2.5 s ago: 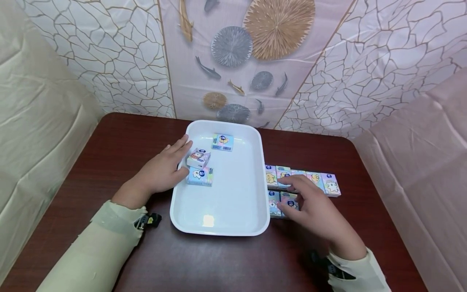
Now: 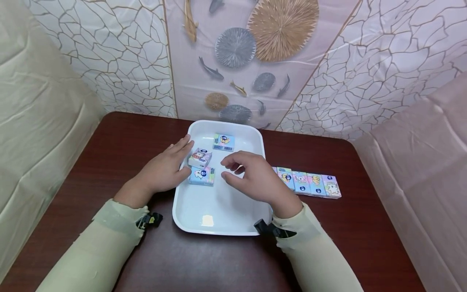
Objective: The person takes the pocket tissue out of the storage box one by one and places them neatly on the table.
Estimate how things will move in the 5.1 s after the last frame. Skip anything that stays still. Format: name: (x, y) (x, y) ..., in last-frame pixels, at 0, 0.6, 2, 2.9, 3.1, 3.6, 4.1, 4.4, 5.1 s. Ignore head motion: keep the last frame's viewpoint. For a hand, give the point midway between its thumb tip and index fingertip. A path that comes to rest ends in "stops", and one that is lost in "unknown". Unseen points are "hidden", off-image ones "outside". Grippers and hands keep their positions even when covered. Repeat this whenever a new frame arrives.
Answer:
right hand: (226, 170) (212, 162) (207, 155) (209, 156) stops

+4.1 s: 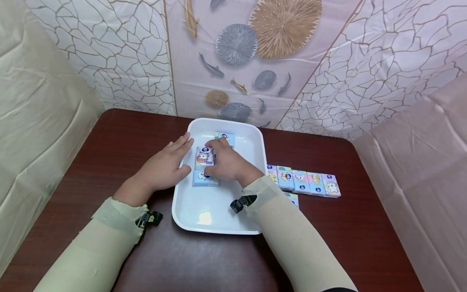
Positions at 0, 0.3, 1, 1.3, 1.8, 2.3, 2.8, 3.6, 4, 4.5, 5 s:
purple pocket tissue pack: (205, 157) (205, 157) (205, 158) (204, 158) (206, 155) (209, 150) (213, 150) (230, 153) (239, 160) (254, 166) (269, 176)
right hand: (211, 157) (211, 157) (210, 157) (209, 157) (210, 154) (214, 149) (219, 150) (236, 153) (245, 159) (259, 165) (273, 175)

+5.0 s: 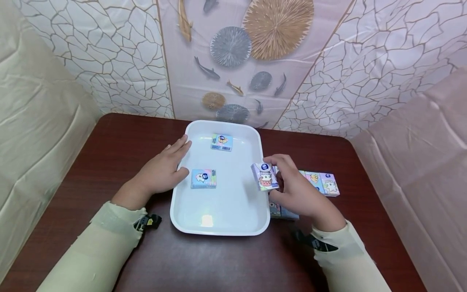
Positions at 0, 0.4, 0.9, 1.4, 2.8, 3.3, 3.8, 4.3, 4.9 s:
purple pocket tissue pack: (266, 176) (277, 184) (292, 191) (304, 196) (306, 207) stops
right hand: (270, 175) (282, 182) (296, 189) (309, 195) (309, 207) (309, 206) (303, 201) (289, 196) (263, 191)

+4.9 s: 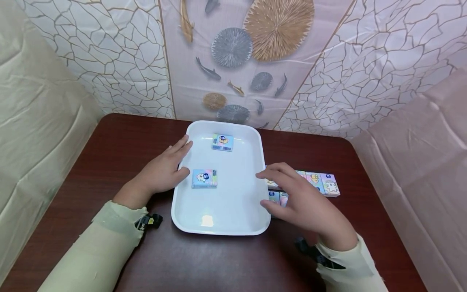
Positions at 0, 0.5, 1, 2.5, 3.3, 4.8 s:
blue tissue pack with white cartoon: (204, 178) (204, 178) (204, 178) (203, 180) (207, 185) (235, 188)
right hand: (263, 191) (243, 184) (225, 179) (209, 174) (214, 181) (243, 184)

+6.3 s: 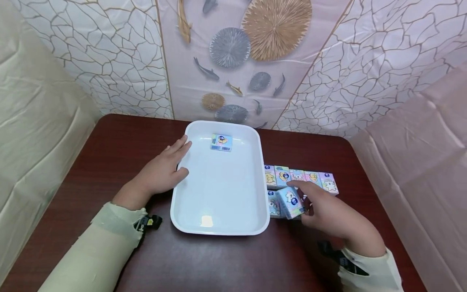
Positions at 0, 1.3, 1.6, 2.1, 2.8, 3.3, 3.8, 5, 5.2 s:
blue tissue pack with white cartoon: (290, 202) (325, 207) (324, 207) stops
right hand: (298, 199) (331, 206) (328, 207) (326, 208) (328, 207) (319, 203) (293, 206) (248, 201) (243, 197)

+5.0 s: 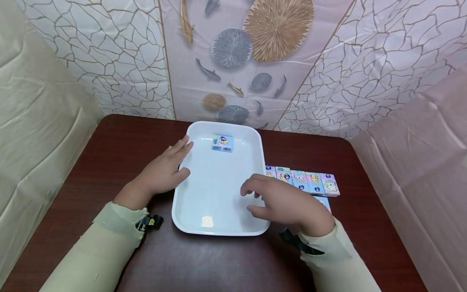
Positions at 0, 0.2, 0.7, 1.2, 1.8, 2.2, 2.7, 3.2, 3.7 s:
right hand: (250, 201) (244, 198) (237, 187) (231, 168) (228, 153) (226, 148) (221, 142) (224, 144) (227, 150)

